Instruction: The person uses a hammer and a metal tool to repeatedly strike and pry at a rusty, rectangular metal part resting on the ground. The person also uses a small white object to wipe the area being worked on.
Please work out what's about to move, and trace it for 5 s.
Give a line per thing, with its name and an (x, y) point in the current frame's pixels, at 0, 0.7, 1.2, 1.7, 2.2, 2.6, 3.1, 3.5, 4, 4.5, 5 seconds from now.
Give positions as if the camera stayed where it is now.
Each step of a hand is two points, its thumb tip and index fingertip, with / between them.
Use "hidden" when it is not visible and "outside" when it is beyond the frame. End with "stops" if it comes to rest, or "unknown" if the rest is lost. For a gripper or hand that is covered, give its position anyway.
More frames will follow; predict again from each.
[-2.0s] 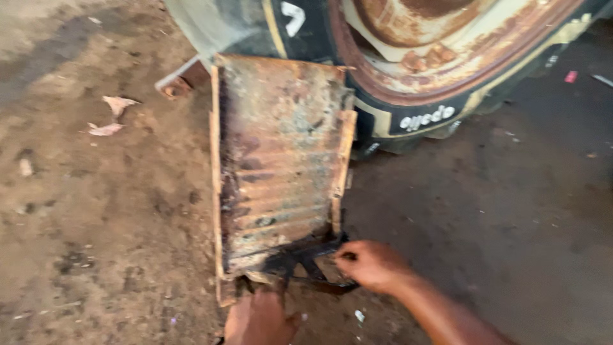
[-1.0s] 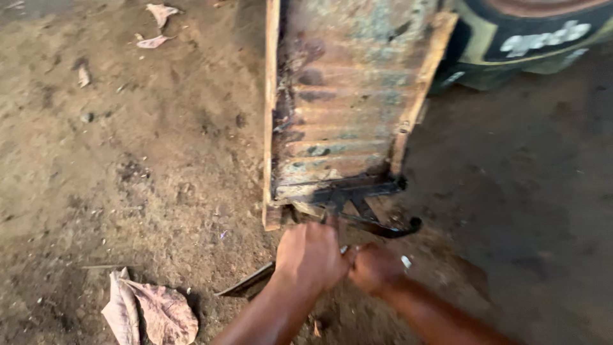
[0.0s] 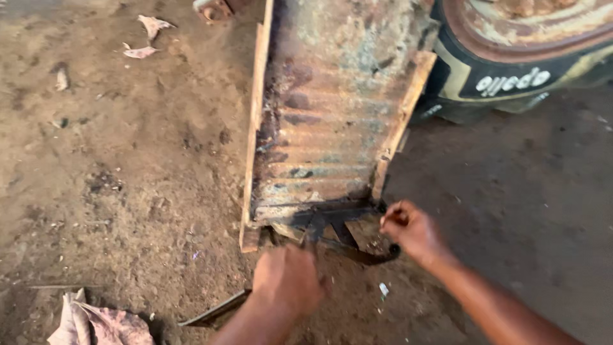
small flat metal scraper blade: hidden hidden hidden (355, 200) (365, 211) (346, 212) (350, 213) (347, 207) (345, 207) (351, 212) (358, 217)
left hand: (325, 285)/(288, 280) (328, 280)/(303, 265) (329, 278)/(302, 270) (323, 278)/(301, 274) (331, 276)/(305, 268) (327, 275)/(305, 262) (330, 277)/(299, 276) (329, 283)/(302, 278) (328, 283)/(298, 280) stops
right hand: (381, 225)/(383, 221) (351, 237)/(339, 224) (348, 217)/(341, 207) (360, 196)/(358, 199) (375, 212)/(375, 220) (358, 209)/(358, 219) (361, 210)/(361, 220) (354, 201)/(352, 206) (339, 210)/(339, 206) (352, 211)/(350, 206) (354, 222)/(358, 218)

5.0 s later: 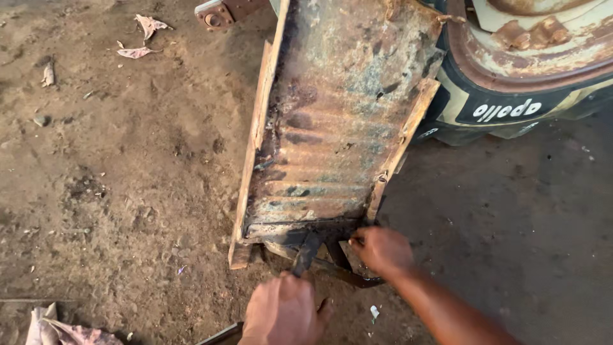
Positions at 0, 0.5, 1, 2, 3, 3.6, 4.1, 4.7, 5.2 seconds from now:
black greasy metal pedal lever: (306, 254) (309, 257) (311, 260) (322, 240) (318, 249) (325, 246) (313, 266) (307, 262) (303, 260)
small flat metal scraper blade: (353, 241) hidden hidden hidden (397, 265) (376, 262) (361, 244) (336, 226) (337, 232)
left hand: (328, 311)/(292, 311) (333, 310)/(294, 304) (331, 312)/(298, 311) (316, 247)/(308, 238) (312, 263)/(299, 251) (311, 276)/(298, 269) (311, 306)/(287, 296) (292, 295)/(280, 299) (296, 308)/(282, 283)
right hand: (350, 246)/(354, 241) (366, 241)/(368, 237) (355, 245)/(356, 245) (340, 229)/(345, 231) (409, 258)/(405, 268) (386, 259)/(382, 271) (354, 244)/(350, 246) (332, 227)/(334, 231) (333, 232)/(336, 239)

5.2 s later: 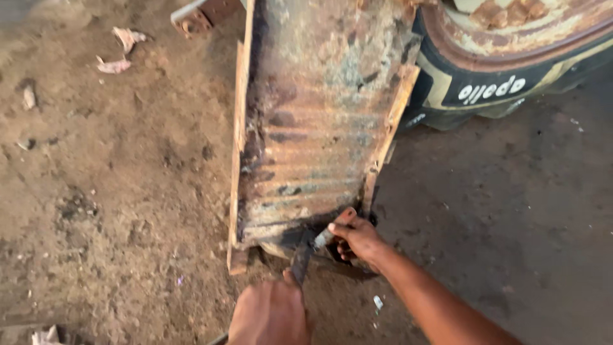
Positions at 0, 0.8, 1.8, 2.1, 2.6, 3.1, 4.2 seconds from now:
small flat metal scraper blade: (334, 227) (337, 211) (336, 217) (313, 218) (338, 218) (332, 227) (334, 229)
left hand: (298, 306)/(283, 282) (301, 307)/(284, 294) (300, 302)/(283, 281) (308, 305)/(283, 285) (303, 309)/(283, 300) (296, 308)/(280, 293) (298, 317)/(279, 314)
right hand: (331, 227)/(334, 234) (337, 208)/(337, 210) (335, 218)/(334, 223) (313, 213)/(312, 220) (333, 216)/(334, 220) (332, 226)/(326, 229) (330, 228)/(327, 235)

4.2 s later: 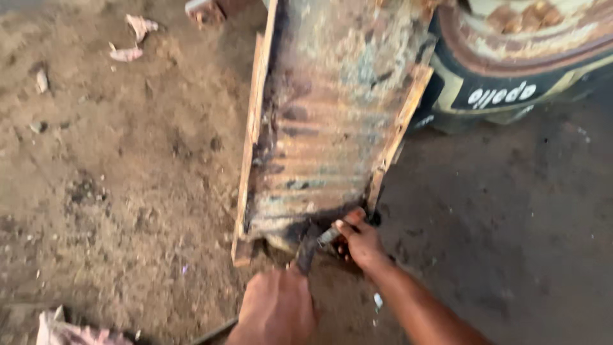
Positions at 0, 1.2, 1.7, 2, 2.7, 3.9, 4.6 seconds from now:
small flat metal scraper blade: (340, 227) (338, 240) (342, 228) (336, 239) (332, 208) (360, 217) (345, 232)
left hand: (306, 311)/(287, 308) (304, 302)/(288, 285) (307, 300)/(290, 296) (307, 304)/(284, 303) (310, 305)/(291, 285) (304, 302)/(287, 283) (316, 296)/(291, 295)
right hand: (336, 227)/(333, 233) (336, 235)/(341, 253) (338, 228)/(332, 227) (332, 240)/(326, 240) (330, 214)/(325, 210) (366, 211)/(366, 213) (357, 244)/(359, 236)

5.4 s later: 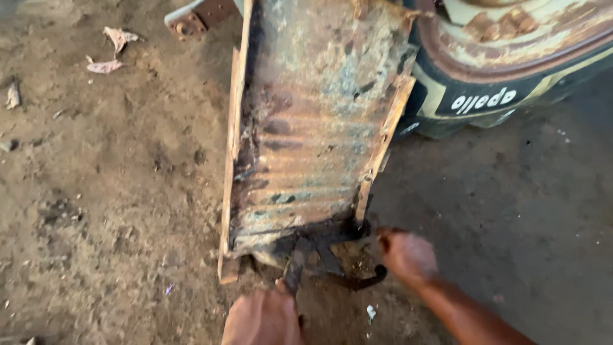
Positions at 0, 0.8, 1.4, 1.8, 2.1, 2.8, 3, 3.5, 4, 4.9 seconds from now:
small flat metal scraper blade: (377, 236) hidden hidden hidden (399, 267) (377, 276) (379, 241) (349, 243) (348, 241) (336, 228)
left hand: (287, 311)/(271, 307) (297, 319)/(272, 299) (290, 326)/(274, 313) (292, 316)/(269, 298) (289, 315)/(269, 305) (286, 321)/(271, 306) (289, 320)/(271, 312) (286, 306)/(271, 306) (301, 325)/(271, 313) (294, 323)/(271, 302)
right hand: (382, 243)/(378, 233) (377, 238)/(369, 230) (377, 238)/(366, 236) (392, 280)/(388, 269) (412, 282)/(395, 273) (382, 278)/(378, 275) (379, 244)/(381, 248) (356, 243)/(352, 237) (358, 246)/(357, 239) (346, 229)/(343, 223)

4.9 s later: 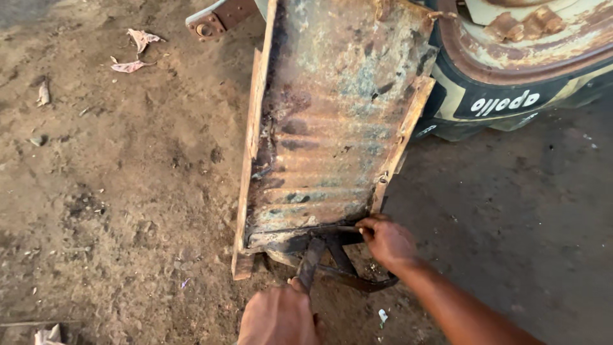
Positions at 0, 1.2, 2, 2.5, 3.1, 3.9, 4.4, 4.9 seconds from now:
black greasy metal pedal lever: (310, 262) (311, 256) (309, 261) (310, 265) (314, 260) (299, 274) (304, 269) (306, 264)
small flat metal scraper blade: (352, 229) (330, 215) (330, 224) (365, 243) (352, 241) (309, 248) (314, 239) (318, 238)
left hand: (311, 321)/(288, 299) (319, 319)/(290, 296) (314, 323)/(288, 293) (304, 310)/(290, 301) (305, 316)/(288, 290) (321, 323)/(293, 315) (319, 323)/(286, 317) (325, 323)/(287, 303)
right hand: (363, 230)/(359, 225) (342, 230)/(336, 229) (343, 238)/(338, 238) (369, 240)/(371, 243) (352, 241)/(360, 236) (309, 254)/(314, 243) (322, 233)/(322, 236) (322, 233)/(333, 224)

